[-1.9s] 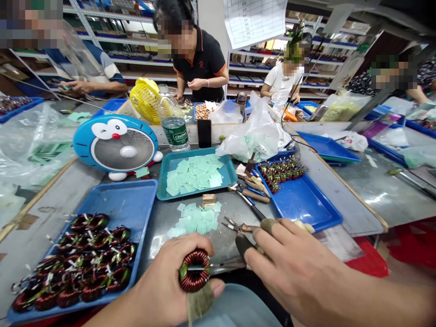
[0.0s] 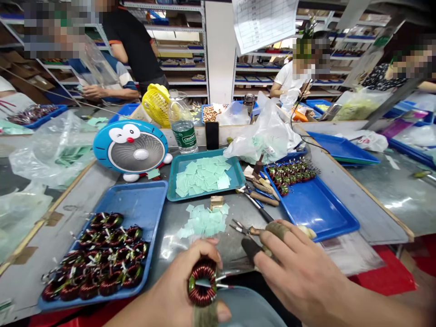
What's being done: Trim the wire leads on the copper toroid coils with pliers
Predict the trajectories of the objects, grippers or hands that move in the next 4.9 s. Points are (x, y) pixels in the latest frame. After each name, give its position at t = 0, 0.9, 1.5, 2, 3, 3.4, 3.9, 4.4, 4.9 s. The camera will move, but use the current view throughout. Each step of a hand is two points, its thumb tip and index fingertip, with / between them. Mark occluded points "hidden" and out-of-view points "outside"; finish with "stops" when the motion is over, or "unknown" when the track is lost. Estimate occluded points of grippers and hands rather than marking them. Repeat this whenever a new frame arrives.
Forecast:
copper toroid coil: (202, 282) (208, 290) (202, 256) (205, 268) (202, 269) (207, 273) (203, 267) (207, 274) (196, 249)
pliers with cream-wrapped handles: (252, 263) (266, 275) (261, 262) (246, 272) (247, 272) (250, 276) (258, 273) (254, 280) (271, 218)
left hand: (227, 319)/(216, 267) (227, 315)/(221, 276) (225, 289)/(218, 243) (220, 323)/(216, 256) (230, 324)/(215, 262) (236, 326)/(221, 266) (236, 316)/(219, 260) (242, 312)/(223, 265) (218, 258)/(206, 237)
right hand: (263, 264)/(259, 264) (279, 272)/(276, 274) (265, 261)/(262, 262) (251, 279)/(249, 279) (253, 276)/(253, 278) (257, 280)/(254, 280) (265, 280)/(260, 279) (266, 283)/(264, 284) (271, 221)/(272, 219)

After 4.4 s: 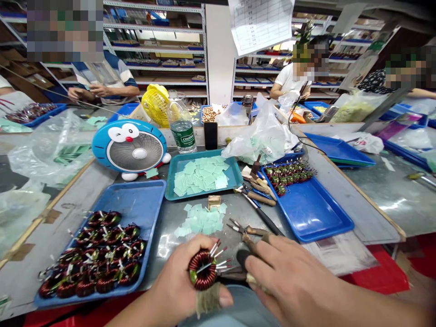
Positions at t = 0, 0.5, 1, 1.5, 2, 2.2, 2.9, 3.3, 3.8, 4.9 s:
copper toroid coil: (202, 269) (192, 245) (197, 241) (204, 239) (202, 245) (198, 244) (195, 246) (195, 250) (203, 266) (205, 258)
pliers with cream-wrapped handles: (248, 275) (268, 216) (271, 208) stops
flat-nose pliers with dark handles: (246, 232) (246, 232) (240, 230) (236, 248) (225, 254) (222, 255) (208, 258) (222, 257) (236, 262) (241, 255)
left hand: (235, 305)/(218, 261) (214, 254)/(202, 234) (219, 249)/(205, 233) (226, 250)/(213, 235) (226, 255)/(214, 240) (222, 261)/(212, 231) (215, 245)/(205, 238) (220, 264)/(204, 246) (228, 286)/(214, 266) (227, 268)/(214, 251)
right hand: (259, 279)/(257, 279) (267, 220)/(269, 217) (249, 241)/(247, 231) (240, 272)/(233, 250) (238, 274)/(230, 254) (239, 270)/(230, 251) (240, 259)/(228, 247) (239, 256)/(235, 247) (245, 262)/(244, 263) (252, 259)/(238, 246)

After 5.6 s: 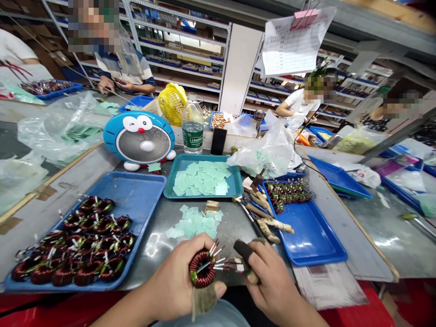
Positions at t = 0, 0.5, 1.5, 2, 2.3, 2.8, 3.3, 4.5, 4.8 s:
copper toroid coil: (202, 268) (204, 264) (199, 242) (205, 243) (209, 244) (215, 245) (213, 250) (214, 265) (211, 269)
flat-nose pliers with dark handles: (245, 267) (240, 268) (297, 286) (317, 283) (333, 280) (249, 268) (243, 271) (252, 274) (256, 270)
left hand: (225, 289)/(211, 268) (222, 271)/(213, 258) (222, 251)/(206, 241) unknown
right hand: (251, 272)/(239, 260) (235, 277)/(229, 257) (285, 308)/(263, 269) unknown

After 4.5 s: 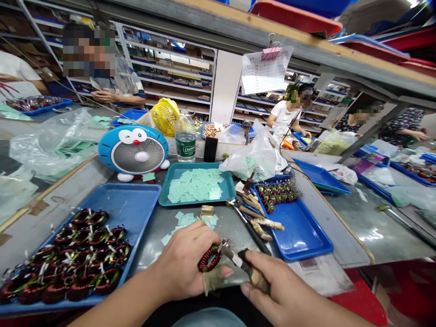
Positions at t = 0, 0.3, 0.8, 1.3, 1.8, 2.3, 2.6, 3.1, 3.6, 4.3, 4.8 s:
copper toroid coil: (210, 258) (207, 262) (208, 266) (213, 274) (211, 260) (206, 265) (204, 265) (203, 258) (206, 256) (208, 259) (211, 270)
flat-nose pliers with dark handles: (245, 265) (249, 262) (251, 260) (251, 278) (246, 269) (244, 273) (242, 273) (240, 264) (241, 264) (248, 253) (254, 256)
left hand: (232, 272)/(218, 253) (232, 283)/(216, 259) (229, 294)/(215, 265) (232, 295)/(222, 273) (231, 282)/(216, 257) (232, 288)/(215, 264) (226, 275)/(212, 265) (223, 266)/(207, 262) (226, 262)/(210, 261) (230, 301)/(214, 260) (224, 290)/(218, 272)
right hand: (247, 289)/(246, 285) (251, 278)/(251, 275) (250, 272)/(258, 274) (244, 291)/(247, 288) (249, 293)/(246, 282) (248, 298)/(249, 291) (242, 296)/(246, 292) (247, 283)/(234, 270) (246, 276)/(237, 270) (251, 264)/(250, 262) (263, 265)/(261, 265)

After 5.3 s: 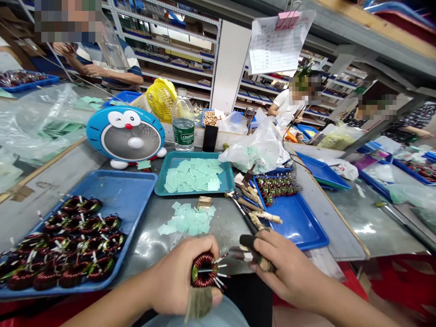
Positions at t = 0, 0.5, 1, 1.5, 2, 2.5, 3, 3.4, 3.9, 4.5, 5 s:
copper toroid coil: (204, 271) (212, 298) (201, 249) (202, 238) (201, 247) (194, 239) (202, 250) (204, 259) (204, 254) (205, 258) (202, 255)
flat-nose pliers with dark handles: (253, 257) (257, 269) (241, 251) (227, 253) (225, 256) (254, 227) (235, 263) (240, 266) (237, 259) (238, 260) (237, 255)
left hand: (217, 302)/(212, 272) outside/(220, 301) (222, 273)/(213, 241) (185, 226)/(215, 230) (206, 253)/(198, 224) (213, 252)/(206, 233) (221, 269)/(212, 244) (218, 275)/(213, 262) (210, 252)/(211, 244) (207, 251)/(213, 248) (215, 259)/(211, 253)
right hand: (256, 265)/(256, 266) (255, 274)/(255, 279) (236, 253)/(230, 249) (207, 264)/(209, 241) (215, 261)/(221, 263) (235, 239)/(234, 235) (240, 274)/(235, 268) (241, 274)/(244, 274) (233, 281)/(236, 276) (246, 268)/(239, 264) (241, 261)/(238, 259)

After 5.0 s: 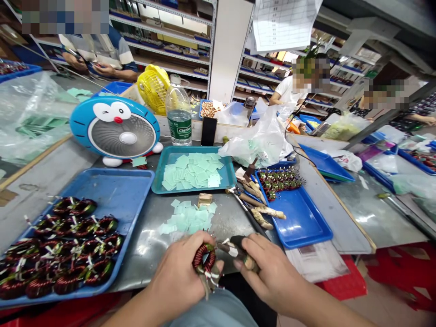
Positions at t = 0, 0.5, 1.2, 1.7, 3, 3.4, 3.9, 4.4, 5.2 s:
copper toroid coil: (204, 258) (207, 255) (206, 262) (202, 265) (188, 248) (202, 252) (198, 269) (203, 268) (214, 276)
flat-nose pliers with dark handles: (241, 255) (244, 254) (247, 260) (245, 259) (252, 254) (237, 257) (240, 269) (240, 268) (236, 254)
left hand: (219, 262)/(213, 256) (228, 273)/(216, 252) (225, 275)/(217, 258) (221, 282)/(214, 266) (207, 271)/(201, 244) (214, 267)/(207, 254) (218, 283)/(209, 266) (221, 287)/(213, 269) (230, 310)/(230, 278)
right hand: (246, 261)/(242, 259) (249, 261)/(242, 257) (255, 262)/(251, 264) (253, 259)/(251, 263) (246, 268)/(244, 251) (247, 259)/(239, 258) (242, 274)/(243, 278) (250, 269)/(243, 268) (246, 249)/(242, 250)

